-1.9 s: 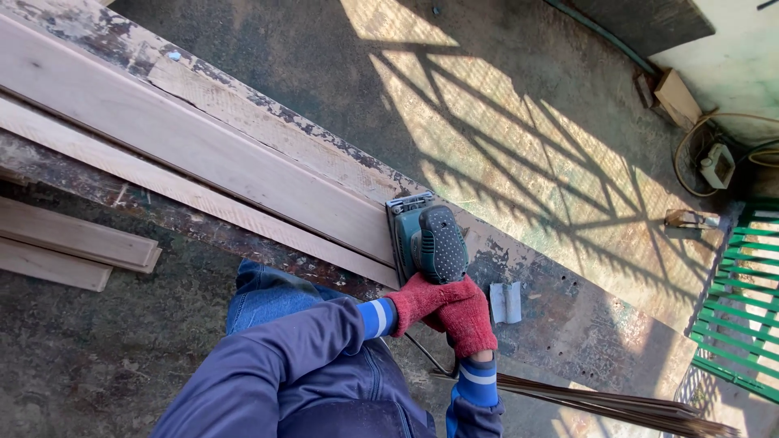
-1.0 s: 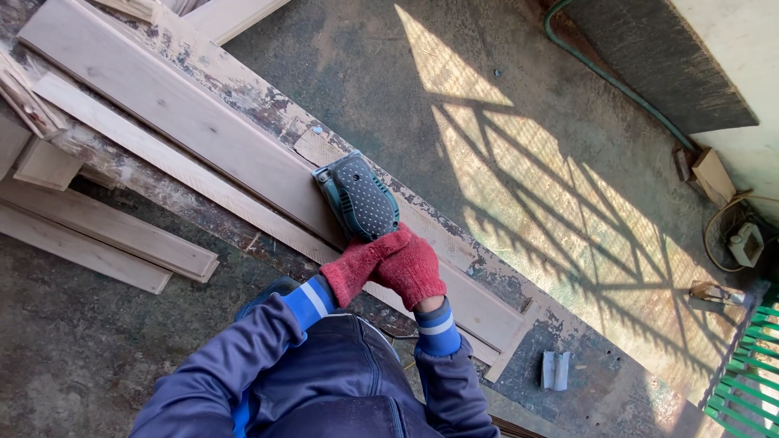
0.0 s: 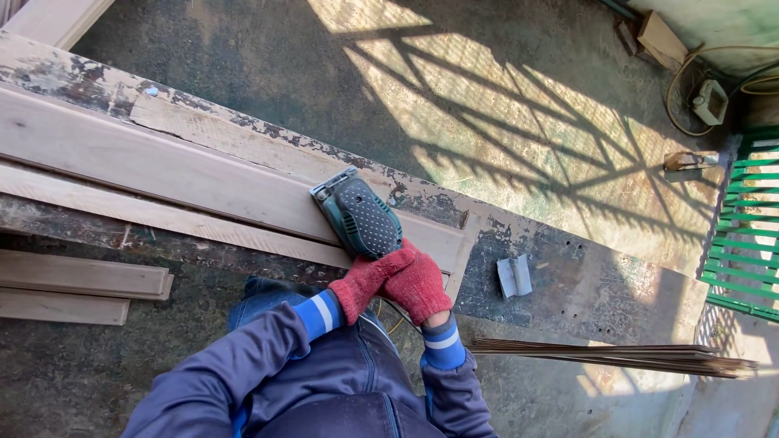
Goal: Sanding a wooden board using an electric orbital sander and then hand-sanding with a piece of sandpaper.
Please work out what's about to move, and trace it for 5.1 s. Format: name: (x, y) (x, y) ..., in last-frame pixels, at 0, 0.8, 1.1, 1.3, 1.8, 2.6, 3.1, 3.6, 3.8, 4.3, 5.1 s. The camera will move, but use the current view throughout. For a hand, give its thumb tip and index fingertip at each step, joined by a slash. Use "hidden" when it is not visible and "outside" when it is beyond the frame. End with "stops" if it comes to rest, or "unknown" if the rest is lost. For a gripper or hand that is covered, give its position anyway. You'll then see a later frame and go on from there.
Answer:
teal electric orbital sander: (360, 218) (518, 278) (569, 301) (583, 305) (586, 280) (597, 278) stops
light blue piece of sandpaper: (514, 276) (514, 276) (514, 276) (514, 276) (514, 276) (515, 273) (455, 246) (300, 195) (418, 229) (399, 209) (289, 189)
left hand: (427, 252)/(407, 248) (566, 338)/(529, 338) (525, 329)/(510, 341) (432, 271)/(432, 290) (367, 263)/(378, 271) (339, 271)/(352, 277) (285, 272)/(302, 277) (129, 214)/(121, 199) (68, 144)/(32, 118) (150, 122)/(108, 90) (144, 133)/(99, 102)
right hand: (391, 249)/(388, 242) (517, 328)/(522, 320) (564, 340)/(566, 341) (572, 330)/(577, 332) (580, 302)/(587, 303) (491, 284)/(519, 265) (443, 260)/(446, 254) (270, 217)/(293, 188) (381, 229)/(405, 213) (366, 215)/(387, 195) (247, 211)/(265, 175)

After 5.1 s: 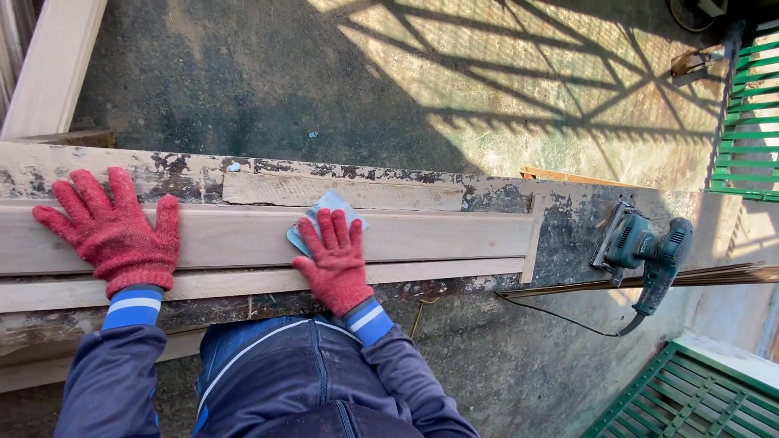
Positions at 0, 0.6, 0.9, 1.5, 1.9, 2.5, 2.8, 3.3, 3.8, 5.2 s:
light blue piece of sandpaper: (326, 224) (323, 232) (479, 232) (519, 233) (529, 222) (534, 220) (527, 226) (533, 219) (537, 221) (510, 227)
left hand: (170, 199)/(110, 168) (166, 206)/(107, 176) (198, 211)/(146, 180) (332, 219)/(288, 182) (331, 225)/(284, 191) (326, 220)/(279, 188) (324, 215)/(283, 180) (326, 213)/(284, 177) (323, 211)/(282, 177) (319, 213)/(278, 179)
right hand: (291, 261)/(303, 219) (309, 264)/(325, 222) (456, 244)/(478, 224) (494, 241)/(519, 221) (513, 237)/(531, 216) (520, 233)/(538, 214) (510, 230)/(536, 214) (518, 223)/(540, 207) (519, 231)/(555, 221) (494, 240)/(505, 222)

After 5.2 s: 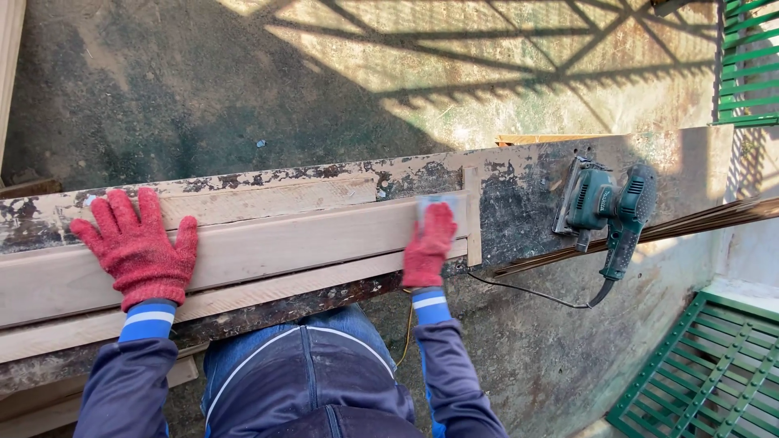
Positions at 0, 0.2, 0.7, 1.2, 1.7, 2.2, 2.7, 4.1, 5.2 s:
light blue piece of sandpaper: (438, 211) (291, 253) (298, 242) (316, 238) (316, 239) (317, 241) (288, 256) (4, 275) outside
left hand: (193, 221)/(140, 191) (191, 220)/(139, 189) (190, 223)/(139, 191) (189, 223)/(137, 190) (190, 224)/(138, 192) (190, 224)/(138, 190) (196, 225)/(146, 192) outside outside
right hand: (410, 226)/(415, 205) (308, 272)/(292, 240) (317, 263)/(311, 232) (327, 256)/(319, 226) (329, 259)/(317, 230) (338, 258)/(323, 228) (312, 271)/(295, 241) (22, 306)/outside outside

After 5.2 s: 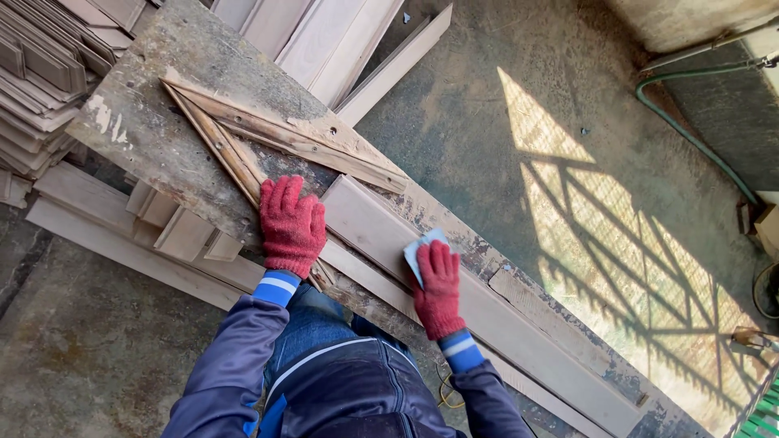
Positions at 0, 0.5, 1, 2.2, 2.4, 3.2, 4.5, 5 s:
light blue piece of sandpaper: (426, 254) (412, 258) (362, 209) (336, 204) (393, 253) (442, 272) (407, 241) (487, 304)
left hand: (323, 201)/(317, 191) (307, 195)/(303, 183) (313, 193)/(300, 178) (304, 195)/(288, 172) (307, 195)/(287, 171) (323, 201)/(292, 173) (311, 193)/(297, 172) (326, 186)/(297, 170)
right hand: (404, 274)/(415, 247) (384, 269)/(391, 245) (342, 232)/(346, 204) (312, 244)/(316, 208) (372, 281)/(376, 248) (412, 286)/(426, 259) (376, 264)/(384, 232) (457, 303)/(476, 285)

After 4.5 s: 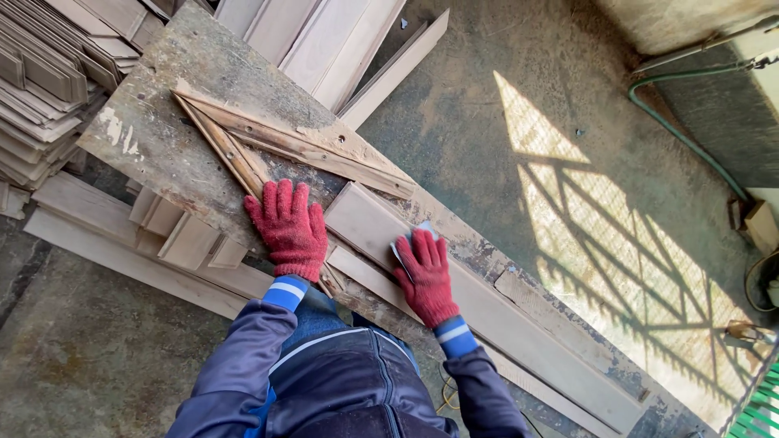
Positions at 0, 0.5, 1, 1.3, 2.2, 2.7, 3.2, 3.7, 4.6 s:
light blue piece of sandpaper: (415, 245) (497, 303) (501, 314) (489, 313) (509, 332) (423, 259) (464, 273) (483, 298) (522, 317)
long pale wooden board with knots: (482, 309) (482, 309) (495, 322) (516, 349) (514, 351) (516, 356) (558, 366) (575, 376) (557, 372)
left hand: (318, 202)/(304, 183) (332, 194)/(302, 180) (338, 164)/(317, 181) (356, 179)/(328, 168) (321, 155)/(348, 174) (330, 166)/(407, 208) (347, 173)/(412, 200) (366, 215)/(373, 196) (335, 180)/(327, 173)
right hand: (386, 268)/(392, 237) (468, 303)/(485, 284) (475, 315)/(491, 297) (464, 320)/(479, 300) (474, 332)/(497, 311) (377, 285)/(408, 247) (421, 289)/(451, 258) (457, 315)/(482, 289) (491, 318)/(519, 301)

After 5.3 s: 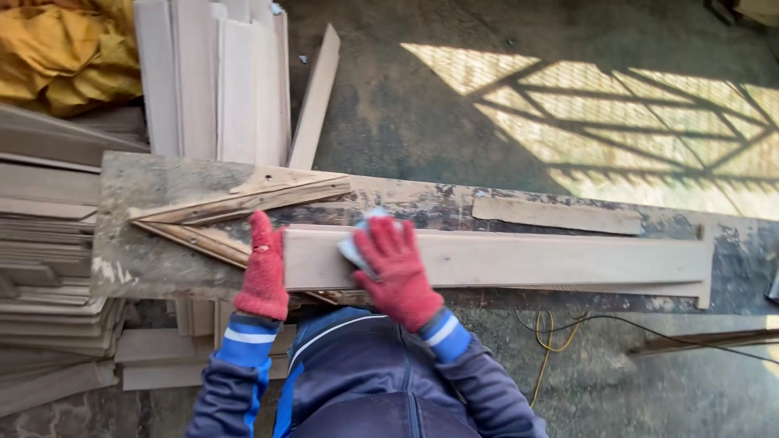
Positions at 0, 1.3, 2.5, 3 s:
light blue piece of sandpaper: (368, 237) (588, 234) (539, 221) (542, 223)
long pale wooden board with knots: (487, 260) (452, 235) (456, 217) (457, 227)
left hand: (251, 215)/(284, 222) (321, 244)/(313, 237) (334, 206)/(314, 206) (366, 238)/(327, 214)
right hand: (351, 278)/(354, 234) (561, 240)/(574, 218) (518, 250)/(527, 215) (524, 256)/(534, 219)

